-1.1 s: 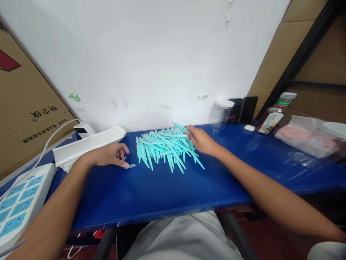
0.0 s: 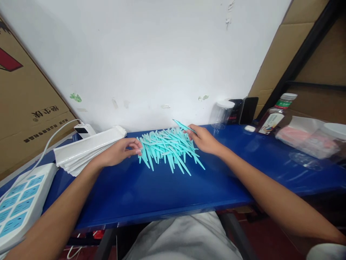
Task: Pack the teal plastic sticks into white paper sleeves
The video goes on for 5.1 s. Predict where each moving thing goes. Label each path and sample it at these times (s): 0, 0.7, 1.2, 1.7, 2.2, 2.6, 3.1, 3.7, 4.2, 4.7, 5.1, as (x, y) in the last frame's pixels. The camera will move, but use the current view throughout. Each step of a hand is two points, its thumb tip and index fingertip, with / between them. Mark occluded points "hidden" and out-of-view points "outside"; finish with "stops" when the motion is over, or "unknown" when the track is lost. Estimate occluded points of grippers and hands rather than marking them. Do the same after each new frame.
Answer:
small clear cap: (139, 150) (147, 143) (152, 143) hidden hidden hidden hidden hidden hidden hidden hidden
teal plastic stick: (183, 126) (168, 146) (167, 146) (166, 151) (173, 139) (172, 141) (172, 141) (172, 142) (162, 152) stops
left hand: (143, 151)/(143, 150) (154, 142)/(152, 147) (154, 143)/(153, 147) (161, 150)/(157, 154) (149, 160)/(155, 144) (157, 152)/(157, 145) (159, 161)/(157, 146) (154, 147)/(160, 141) (156, 146)/(157, 137) (155, 155)/(159, 141) (157, 151)/(160, 140)
right hand: (187, 131)/(187, 136) (176, 147)/(189, 154) (175, 147)/(188, 155) (172, 151)/(186, 159) (179, 137)/(187, 145) (178, 139)/(187, 146) (178, 140)/(187, 148) (177, 140)/(187, 148) (170, 150)/(174, 156) (173, 150)/(168, 150) (172, 151)/(165, 151)

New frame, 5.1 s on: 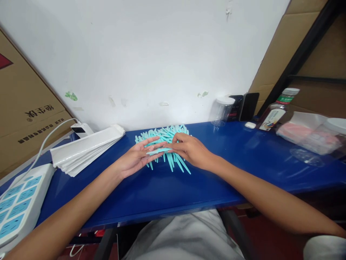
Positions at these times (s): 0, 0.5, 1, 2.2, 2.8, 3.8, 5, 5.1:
teal plastic stick: (159, 151) (160, 151) (159, 153) (153, 160) (160, 144) hidden hidden hidden
left hand: (156, 150)/(159, 138) (156, 150)/(159, 138) (158, 151)/(160, 138) (148, 140)/(159, 141) (136, 128)/(149, 135) (150, 139)/(142, 135) (133, 131)/(132, 126) (125, 130)/(123, 122)
right hand: (172, 149)/(164, 149) (172, 150)/(165, 149) (169, 154)/(164, 152) (160, 166)/(154, 162) (169, 146)/(171, 153) (185, 126)/(186, 122) (195, 122)/(198, 118) (195, 122)/(197, 118)

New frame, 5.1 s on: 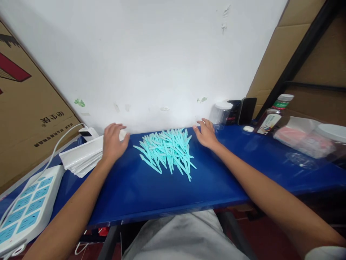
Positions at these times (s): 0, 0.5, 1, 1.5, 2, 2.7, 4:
white paper sleeve: (91, 149) (101, 146) (133, 142) (144, 149) (140, 141) stops
left hand: (129, 134)/(127, 127) (116, 147)/(104, 132) (143, 147)/(141, 129) (157, 152)/(155, 136) (146, 147)/(138, 129) (145, 148)/(142, 131) (144, 148)/(144, 133)
right hand: (194, 126)/(197, 122) (196, 126)/(197, 124) (184, 131)/(183, 133) (166, 156)/(162, 156) (186, 135)/(186, 139) (181, 145)/(188, 150) (190, 125)/(193, 132)

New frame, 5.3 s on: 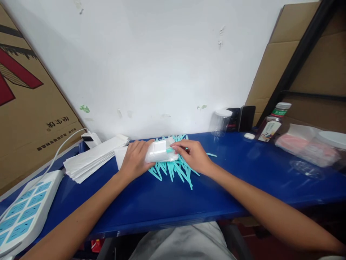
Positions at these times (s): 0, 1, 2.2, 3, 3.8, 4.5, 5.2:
white paper sleeve: (150, 152) (125, 135) (141, 134) (148, 139) (157, 149) (119, 130) (134, 134)
teal plastic stick: hidden hidden hidden (188, 146) (178, 139) hidden hidden
left hand: (154, 158)/(154, 142) (140, 144)/(127, 134) (144, 150)/(131, 132) (144, 153)/(136, 133) (149, 157)/(150, 140) (134, 138)/(121, 131) (144, 146)/(129, 132)
right hand: (173, 147)/(170, 152) (194, 151)/(196, 151) (186, 150)/(196, 155) (194, 151)/(199, 154) (185, 141)/(179, 139) (185, 151)/(194, 154) (192, 165)/(203, 164)

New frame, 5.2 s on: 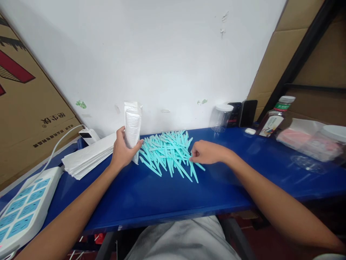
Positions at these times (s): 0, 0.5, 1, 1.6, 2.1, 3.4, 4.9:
white paper sleeve: (132, 130) (134, 130) (151, 137) (158, 145) (157, 143) (146, 133) (152, 137)
pair of teal sticks: hidden (187, 156) (197, 134) (180, 136) (181, 136) hidden hidden
left hand: (143, 142)/(127, 127) (144, 143)/(130, 127) (148, 152)/(144, 133) (149, 158)/(153, 137) (149, 157)/(151, 136) (148, 150)/(136, 129) (150, 151)/(143, 132)
right hand: (191, 161)/(203, 160) (195, 164)/(204, 160) (201, 137)/(210, 141) (187, 136)/(190, 144) (189, 133)/(187, 135) (184, 148)/(187, 146) (186, 144)/(188, 149)

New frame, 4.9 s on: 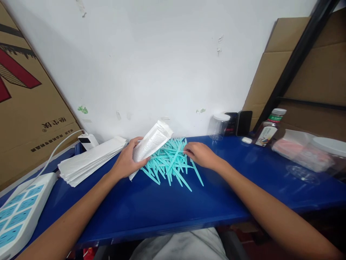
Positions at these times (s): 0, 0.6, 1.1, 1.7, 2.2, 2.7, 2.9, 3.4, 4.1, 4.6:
white paper sleeve: (151, 144) (151, 144) (151, 145) (161, 156) (119, 135) (128, 135) (128, 136) (128, 136) (134, 135) (156, 147)
pair of teal sticks: (177, 152) (183, 135) (178, 132) hidden hidden hidden hidden hidden hidden hidden
pair of teal sticks: hidden hidden hidden hidden hidden hidden hidden hidden (170, 176) (183, 135)
left hand: (149, 158)/(143, 139) (149, 158)/(143, 139) (149, 159)/(141, 138) (152, 165)/(156, 148) (132, 141)/(111, 130) (139, 146)/(119, 130) (139, 146)/(120, 130) (138, 146)/(120, 130) (141, 149)/(125, 131) (149, 160)/(147, 141)
right hand: (185, 152)/(187, 156) (193, 136)/(192, 141) (192, 135)/(195, 141) (182, 149)/(177, 148) (183, 156)/(180, 156) (175, 172)/(170, 172) (178, 167)/(172, 168) (180, 171)/(181, 172) (179, 181)/(187, 181) (189, 139)/(188, 140)

